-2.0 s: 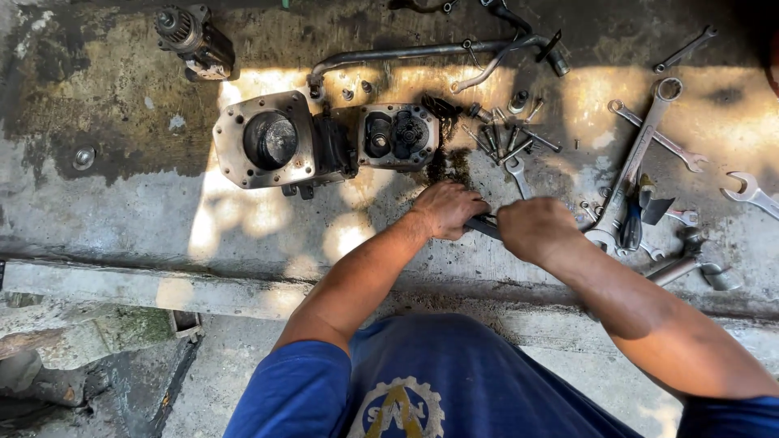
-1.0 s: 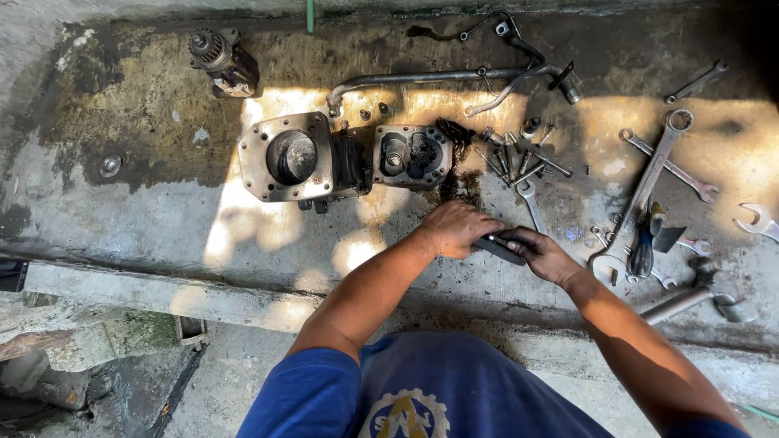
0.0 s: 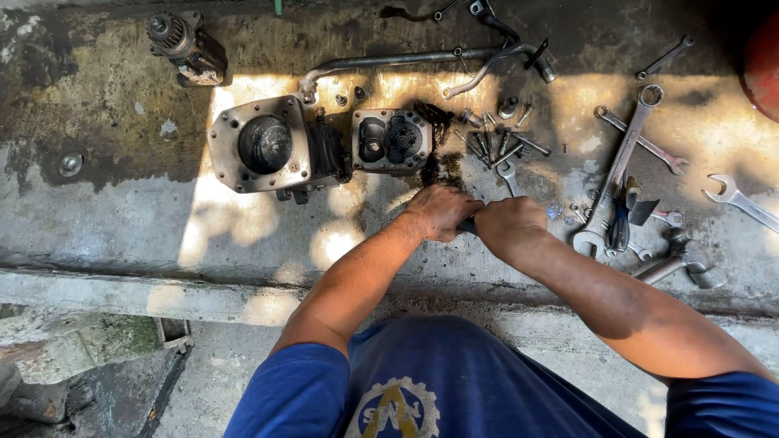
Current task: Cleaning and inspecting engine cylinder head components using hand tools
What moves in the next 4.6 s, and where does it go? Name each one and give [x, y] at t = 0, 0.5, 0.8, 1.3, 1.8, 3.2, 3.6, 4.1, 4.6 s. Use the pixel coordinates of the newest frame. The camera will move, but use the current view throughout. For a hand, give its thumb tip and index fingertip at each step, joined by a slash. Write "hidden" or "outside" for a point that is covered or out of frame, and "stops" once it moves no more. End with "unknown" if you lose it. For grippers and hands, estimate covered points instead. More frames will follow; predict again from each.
dark metal valve plate: [466, 224] [473, 224] [482, 225] [480, 223] hidden [463, 224] [480, 236] [472, 237] [476, 229]
left hand: [461, 231]/[471, 212] [466, 230]/[472, 214] [466, 228]/[480, 205] [466, 228]/[480, 201] [464, 224]/[465, 208] [457, 229]/[470, 207] [456, 236]/[480, 212] [447, 241]/[471, 216] [448, 230]/[474, 207]
right hand: [503, 225]/[500, 225] [501, 227]/[500, 230] [493, 223]/[497, 226] [514, 220]/[509, 217] [485, 216]/[483, 217] [506, 218]/[506, 232] [513, 237]/[505, 232] [494, 229]/[484, 218] [489, 229]/[483, 220]

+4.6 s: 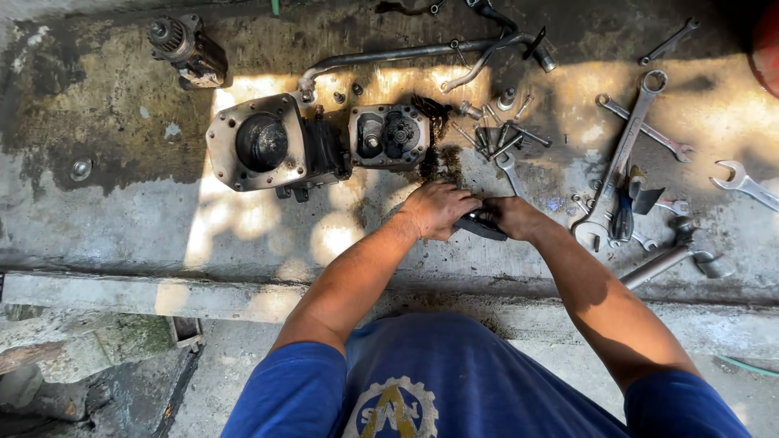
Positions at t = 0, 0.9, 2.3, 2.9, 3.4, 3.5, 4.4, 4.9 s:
dark metal valve plate: [476, 223] [477, 223] [448, 239] [447, 231] [442, 227] [443, 224] [446, 229] [436, 234]
small combination wrench: hidden hidden hidden [526, 282] [523, 284] [524, 282] [508, 277] [459, 244]
left hand: [448, 224]/[474, 201] [457, 224]/[475, 201] [434, 257]/[449, 248] [419, 254]/[434, 237] [428, 251]/[423, 248] [427, 252]/[424, 247] [430, 232]/[427, 229] [414, 234]/[415, 220]
right hand: [490, 222]/[484, 213] [514, 217]/[526, 227] [464, 252]/[459, 232] [521, 282]/[529, 271] [516, 288]/[526, 278] [515, 287]/[526, 276] [505, 272]/[511, 267] [443, 240]/[441, 231]

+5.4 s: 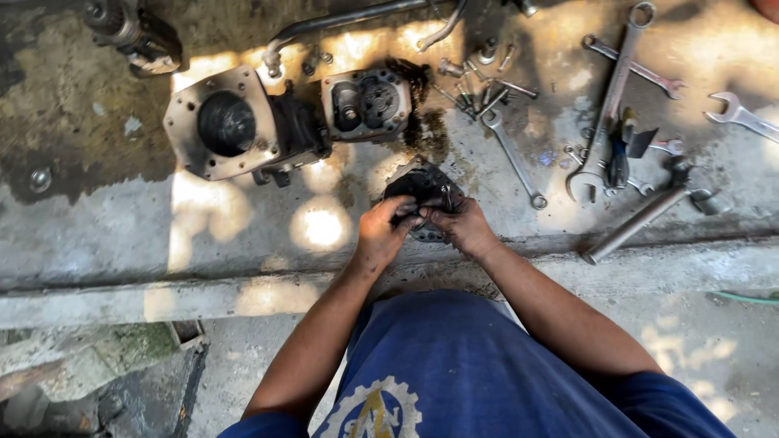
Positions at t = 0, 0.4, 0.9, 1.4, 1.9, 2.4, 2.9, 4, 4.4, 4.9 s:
small combination wrench: [449, 204] [481, 235] [533, 101] [459, 188] [469, 191] [500, 200] [515, 204] [446, 183] [446, 185] [451, 189]
flat metal reed valve strip: [438, 209] [438, 209] [438, 209] [438, 209] [433, 212] [450, 196] [467, 192] [430, 190] hidden hidden
shiny metal reed valve strip: hidden hidden hidden hidden hidden [431, 216] [436, 210] [412, 212] [376, 203] [372, 209]
left hand: [425, 219]/[417, 198] [448, 237]/[449, 223] [413, 244]/[411, 232] [422, 231]/[408, 227] [412, 227]/[410, 217] [424, 222]/[416, 207] [432, 226]/[419, 218] [411, 197]/[409, 190] [370, 198]/[367, 190] [369, 205]/[364, 196]
right hand: [422, 211]/[425, 209] [453, 233]/[455, 226] [523, 110]/[529, 108] [457, 204]/[455, 187] [449, 203]/[452, 191] [479, 188]/[480, 182] [496, 186]/[495, 180] [430, 199]/[443, 190] [455, 200]/[452, 190] [455, 197]/[456, 191]

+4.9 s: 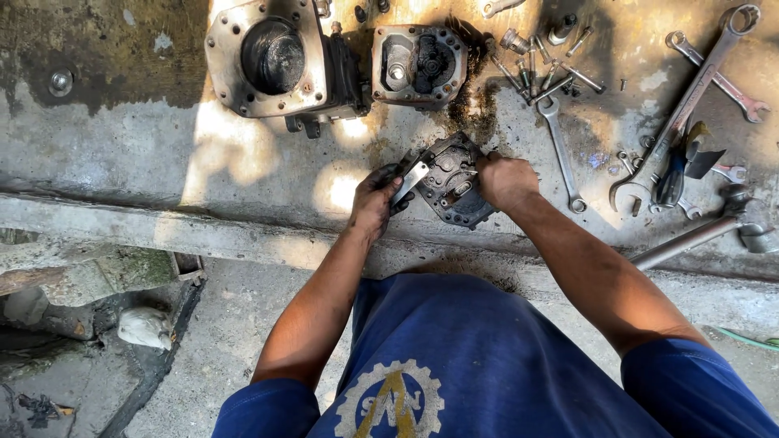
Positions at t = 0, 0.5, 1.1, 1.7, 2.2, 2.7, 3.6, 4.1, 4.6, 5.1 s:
dark metal valve plate: [455, 181] [455, 181] [455, 181] [455, 181] [455, 181] [463, 181] [473, 170] stops
small combination wrench: [490, 174] [500, 182] [515, 172] [604, 133] [615, 103] [511, 194] hidden hidden [528, 168] [527, 167]
flat metal reed valve strip: hidden hidden hidden [578, 135] [583, 101] [594, 100] stops
shiny metal reed valve strip: [410, 181] [452, 166] [481, 169] [583, 134] [583, 105] [593, 105] stops
left hand: [401, 177]/[397, 167] [439, 170]/[437, 160] [473, 181]/[466, 171] [431, 177]/[426, 165] [404, 185]/[402, 174] [431, 145]/[442, 141] [450, 170]/[450, 145] [432, 184]/[421, 168] [415, 165]/[425, 174] [425, 175]/[426, 177]
right hand: [490, 183]/[492, 178] [479, 175]/[481, 175] [487, 170]/[492, 173] [596, 125]/[596, 125] [598, 116]/[615, 110] [496, 205]/[500, 198] [459, 198]/[485, 177] [492, 182]/[510, 169] [503, 181]/[513, 171] [503, 181]/[511, 168]

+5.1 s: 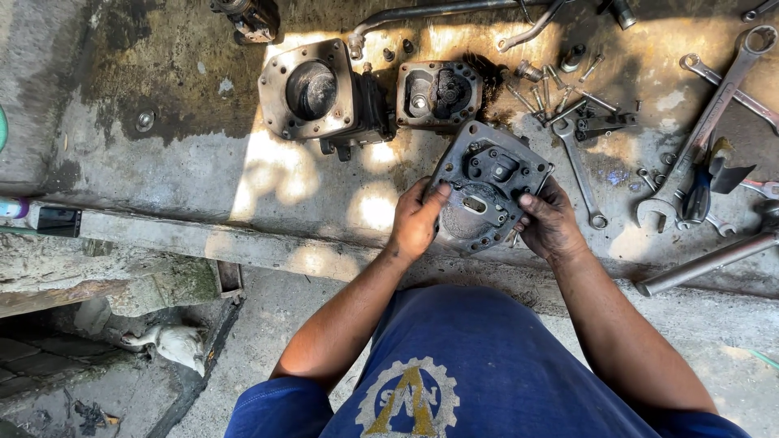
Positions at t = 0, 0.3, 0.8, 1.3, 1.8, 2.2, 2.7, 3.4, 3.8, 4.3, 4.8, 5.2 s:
dark metal valve plate: [487, 187] [484, 185] [518, 184] [555, 183] [565, 182] [571, 181] [564, 184] [549, 193] [537, 194] [504, 174] [494, 193] [490, 185]
left hand: [447, 190]/[449, 193] [470, 207]/[458, 196] [504, 233]/[529, 219] [501, 256]/[514, 224] [465, 220]/[455, 177] [470, 208]/[471, 186] [470, 206]/[470, 190] [481, 217]/[460, 166] [521, 272]/[534, 205] [513, 196]/[497, 170] [479, 186]/[471, 177] [475, 181]/[465, 189]
right hand: [520, 195]/[528, 185] [510, 188]/[522, 174] [589, 148]/[539, 143] [597, 164]/[558, 157] [597, 179]/[563, 172] [592, 180]/[563, 173] [596, 181]/[572, 175] [591, 135]/[574, 133] [579, 118]/[567, 119] [569, 118]/[547, 118] [541, 168]/[538, 166] [525, 160]/[520, 180]

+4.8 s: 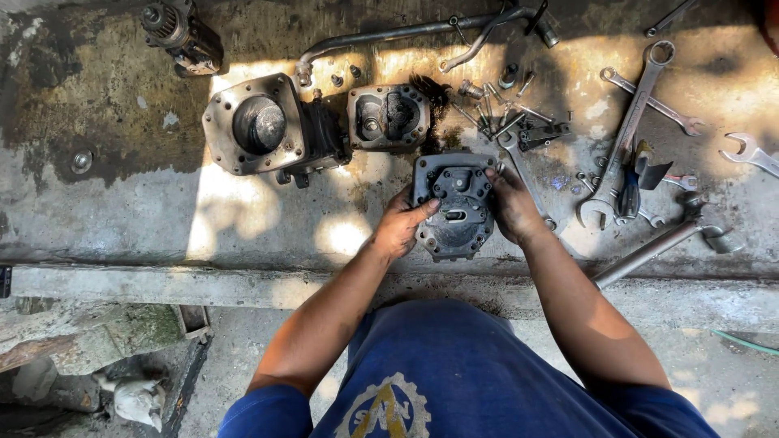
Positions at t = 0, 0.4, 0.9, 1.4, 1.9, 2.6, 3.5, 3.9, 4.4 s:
dark metal valve plate: [455, 204] [451, 195] [436, 192] [443, 187] stops
small combination wrench: hidden hidden [488, 179] [565, 191] stops
flat metal reed valve strip: [544, 131] [544, 131] [544, 131] [544, 131] [544, 131] [549, 121] [550, 91] [529, 56] [505, 60]
shiny metal reed valve strip: [542, 137] [542, 137] [542, 137] [542, 137] [542, 137] [545, 125] [547, 94] [526, 61] [503, 63]
left hand: [441, 202]/[431, 193] [436, 194]/[427, 202] [414, 196]/[400, 185] [305, 269]/[304, 255] [356, 248]/[360, 232] [384, 247]/[379, 228] [399, 237]/[395, 222] [390, 238]/[386, 223] [385, 249]/[380, 236]
right hand: [495, 178]/[493, 176] [481, 170]/[478, 189] [485, 191]/[491, 194] [530, 230]/[533, 215] [501, 262]/[511, 247] [558, 135]/[563, 134] [549, 86]/[557, 97] [555, 52]/[549, 48] [532, 60]/[528, 68]

